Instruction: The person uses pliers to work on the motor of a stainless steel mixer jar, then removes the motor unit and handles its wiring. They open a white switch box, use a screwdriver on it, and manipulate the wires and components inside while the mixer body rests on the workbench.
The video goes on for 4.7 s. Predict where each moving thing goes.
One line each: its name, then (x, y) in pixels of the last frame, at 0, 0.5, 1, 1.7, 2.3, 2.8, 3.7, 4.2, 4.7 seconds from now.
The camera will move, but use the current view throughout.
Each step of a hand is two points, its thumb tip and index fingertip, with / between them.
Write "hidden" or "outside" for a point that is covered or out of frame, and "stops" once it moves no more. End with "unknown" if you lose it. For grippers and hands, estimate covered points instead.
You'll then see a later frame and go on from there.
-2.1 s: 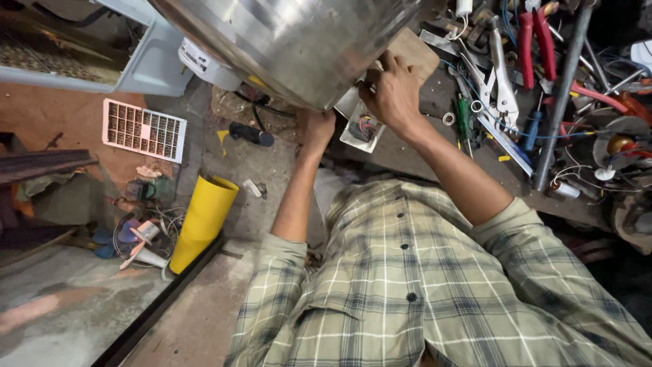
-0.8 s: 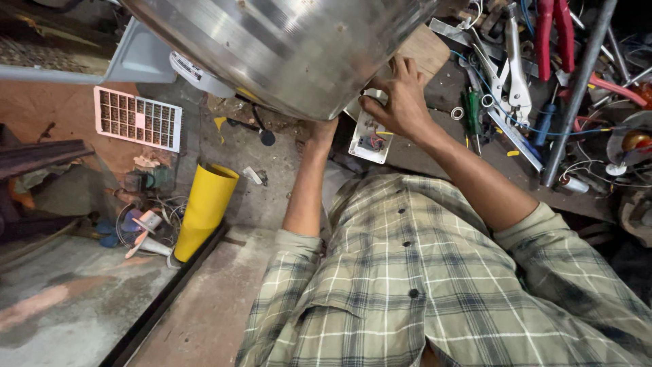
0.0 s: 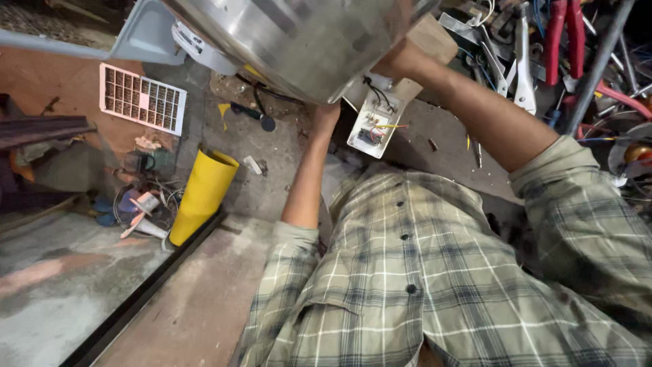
left hand: (342, 77)/(331, 66) (341, 74)/(321, 62) (340, 78)/(329, 64) (347, 70)/(330, 49) (342, 78)/(331, 62) (332, 71)/(332, 48) (338, 79)/(333, 55) (336, 82)/(326, 68) (343, 73)/(327, 51)
right hand: (333, 59)/(323, 22) (346, 60)/(332, 34) (359, 71)/(344, 41) (362, 69)/(353, 38) (358, 73)/(347, 53) (363, 59)/(352, 42) (365, 57)/(358, 41) (372, 71)/(365, 53) (366, 57)/(359, 38)

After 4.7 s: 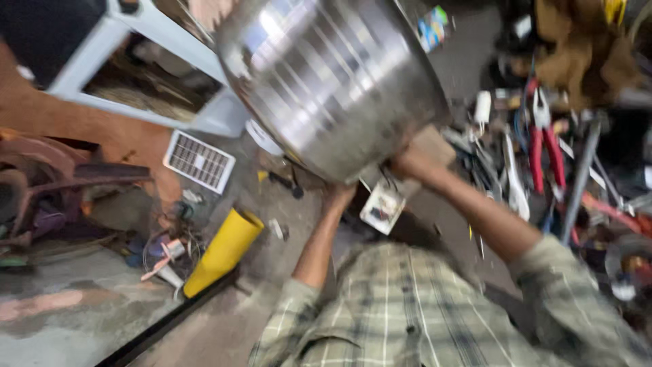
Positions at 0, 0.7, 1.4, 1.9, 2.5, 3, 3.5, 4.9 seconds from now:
left hand: (361, 166)/(350, 149) (362, 147)/(353, 132) (360, 156)/(352, 146) (367, 185)/(365, 178) (382, 198)/(385, 191) (384, 195)/(385, 186) (356, 180)/(354, 171) (347, 165)/(325, 153)
right hand: (380, 156)/(376, 142) (372, 157)/(370, 145) (367, 150)/(362, 140) (388, 182)/(386, 173) (393, 197)/(392, 188) (391, 190)/(390, 184) (420, 158)/(421, 147) (379, 182)/(383, 182)

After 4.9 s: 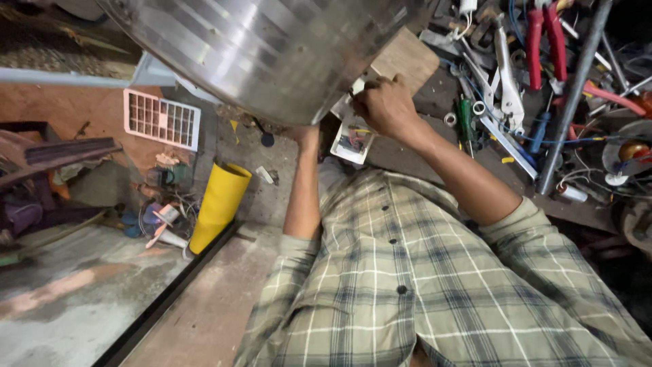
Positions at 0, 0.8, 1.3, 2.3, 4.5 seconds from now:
white switch box with wires: (354, 129) (364, 111) (365, 117) (367, 111) (374, 124)
left hand: (317, 93)/(290, 84) (360, 128)/(354, 110) (359, 116)/(356, 106) (359, 161)/(360, 152) (301, 125)/(293, 118)
right hand: (356, 107)/(360, 106) (383, 120)/(367, 99) (377, 109)/(374, 100) (370, 162)/(371, 150) outside

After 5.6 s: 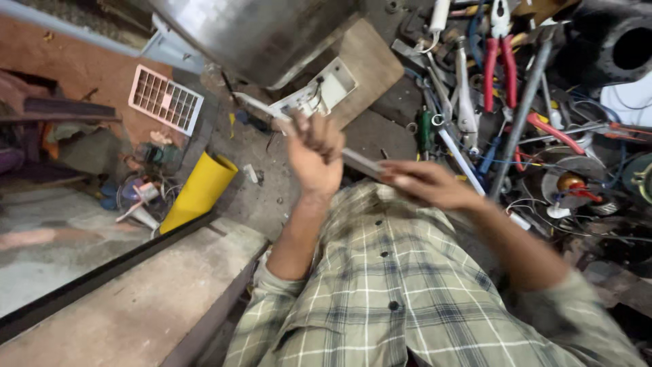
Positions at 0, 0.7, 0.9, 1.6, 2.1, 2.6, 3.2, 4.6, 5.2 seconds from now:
long red-handled screwdriver: (341, 153) (331, 170) (325, 180) (348, 35) (332, 44) (332, 54) hidden (327, 62) (332, 57)
left hand: (271, 121)/(302, 129) (345, 177)/(351, 157) (343, 186)/(349, 166) (340, 78)/(344, 61) (337, 64)/(340, 50) (341, 71)/(341, 54) (343, 77)/(346, 57) (343, 71)/(342, 64) (345, 69)/(345, 72)
right hand: (403, 182)/(383, 164) (394, 177)/(382, 151) (385, 187)/(372, 166) (362, 37)/(355, 0) (336, 40)/(311, 18) (313, 45)/(312, 42) (339, 1)/(329, 18) (327, 39)/(289, 27) (342, 45)/(299, 45)

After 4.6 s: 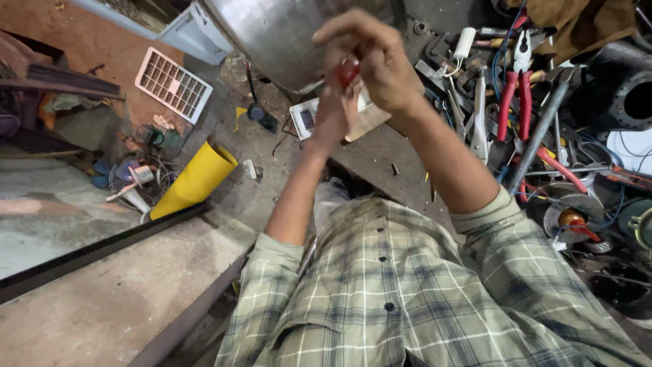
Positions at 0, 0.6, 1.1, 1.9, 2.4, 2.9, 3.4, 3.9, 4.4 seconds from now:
long red-handled screwdriver: (347, 77) (351, 73) (353, 68) (332, 85) (353, 75) (425, 147) (450, 140) (429, 116) (391, 102)
left hand: (359, 86)/(358, 79) (360, 85)/(359, 87) (355, 84)/(352, 74) (350, 89)/(348, 81) (352, 90)/(342, 98) (349, 88)/(349, 72) (376, 161)/(377, 154) (328, 138)/(321, 115) (290, 114)/(297, 97)
right hand: (359, 62)/(323, 45) (368, 68)/(327, 61) (351, 75)/(355, 64) (339, 89)/(347, 70) (359, 84)/(355, 72) (420, 151)/(417, 140) (437, 147)/(438, 138) (411, 121)/(411, 114) (379, 107)/(371, 104)

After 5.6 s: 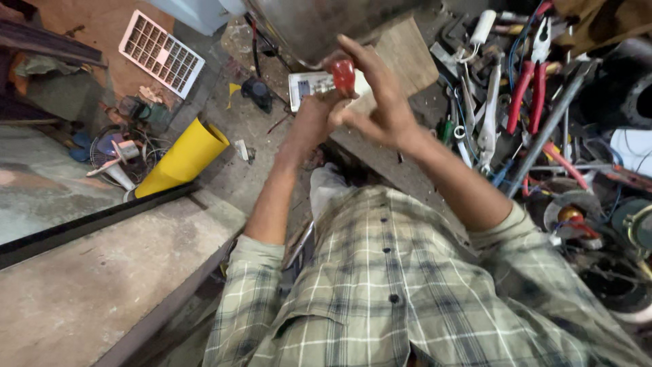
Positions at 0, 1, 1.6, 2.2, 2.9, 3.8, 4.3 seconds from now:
white switch box with wires: (328, 90) (328, 107) (333, 120) (337, 133) (334, 131) (339, 129) (339, 133)
long red-handled screwdriver: (344, 86) (325, 90) (334, 104) (318, 92) hidden (303, 88) (298, 91)
left hand: (343, 108)/(349, 95) (344, 108)/(340, 103) (340, 118)/(343, 108) (340, 120)/(340, 105) (329, 95)/(326, 87) (336, 101)/(332, 93) (336, 98)/(326, 82)
right hand: (342, 101)/(345, 77) (292, 91)/(308, 101) (309, 103)/(329, 108) (295, 85)/(303, 94) (271, 96)/(290, 97) (299, 43)/(278, 64) (302, 56)/(277, 77)

